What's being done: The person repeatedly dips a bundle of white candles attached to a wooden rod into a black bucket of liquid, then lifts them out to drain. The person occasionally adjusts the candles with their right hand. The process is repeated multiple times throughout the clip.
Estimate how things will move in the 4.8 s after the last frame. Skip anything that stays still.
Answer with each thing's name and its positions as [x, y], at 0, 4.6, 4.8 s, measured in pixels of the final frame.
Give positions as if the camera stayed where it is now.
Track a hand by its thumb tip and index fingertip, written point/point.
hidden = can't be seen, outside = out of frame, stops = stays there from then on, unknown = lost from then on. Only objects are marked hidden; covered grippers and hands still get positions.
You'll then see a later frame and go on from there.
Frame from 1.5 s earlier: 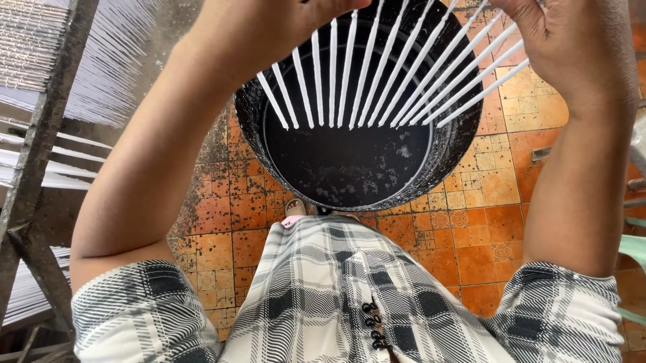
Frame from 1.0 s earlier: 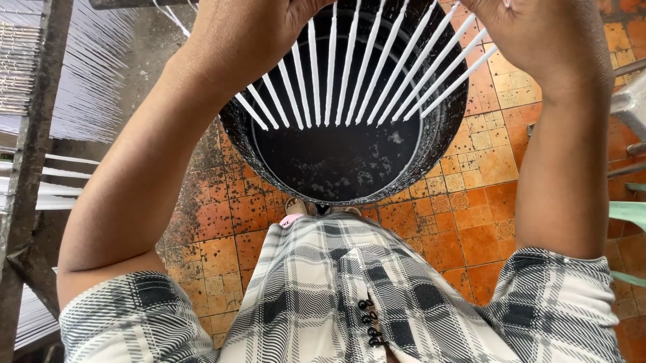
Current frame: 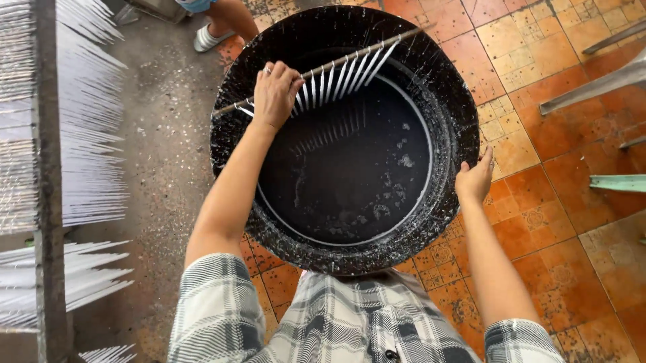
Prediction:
wooden rod with hanging white candles: [321, 83] hidden [309, 74]

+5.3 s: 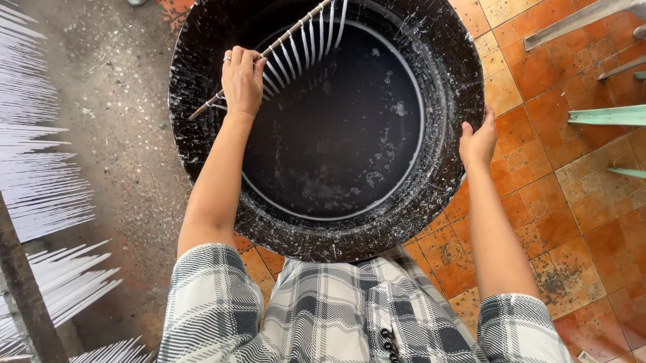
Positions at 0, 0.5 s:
left hand: [263, 58]/[257, 60] [266, 75]/[256, 76]

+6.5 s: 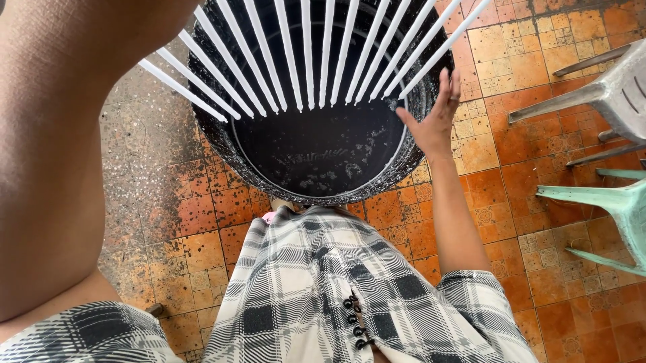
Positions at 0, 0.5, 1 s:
right hand: [400, 109]/[448, 71] [422, 152]/[446, 128] [440, 130]/[456, 119]

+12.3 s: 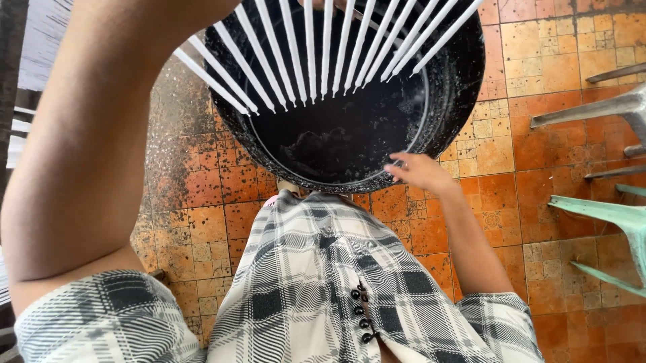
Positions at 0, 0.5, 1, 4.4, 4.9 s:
right hand: [386, 170]/[391, 161] [449, 124]/[486, 105] [458, 128]/[483, 115] [419, 125]/[423, 126] [419, 124]/[420, 125]

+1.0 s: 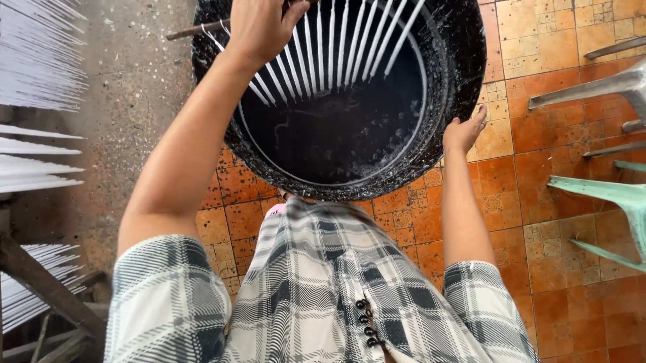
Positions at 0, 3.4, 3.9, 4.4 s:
right hand: [459, 121]/[485, 106] [419, 119]/[423, 120] [419, 119]/[420, 120] [442, 126]/[478, 104]

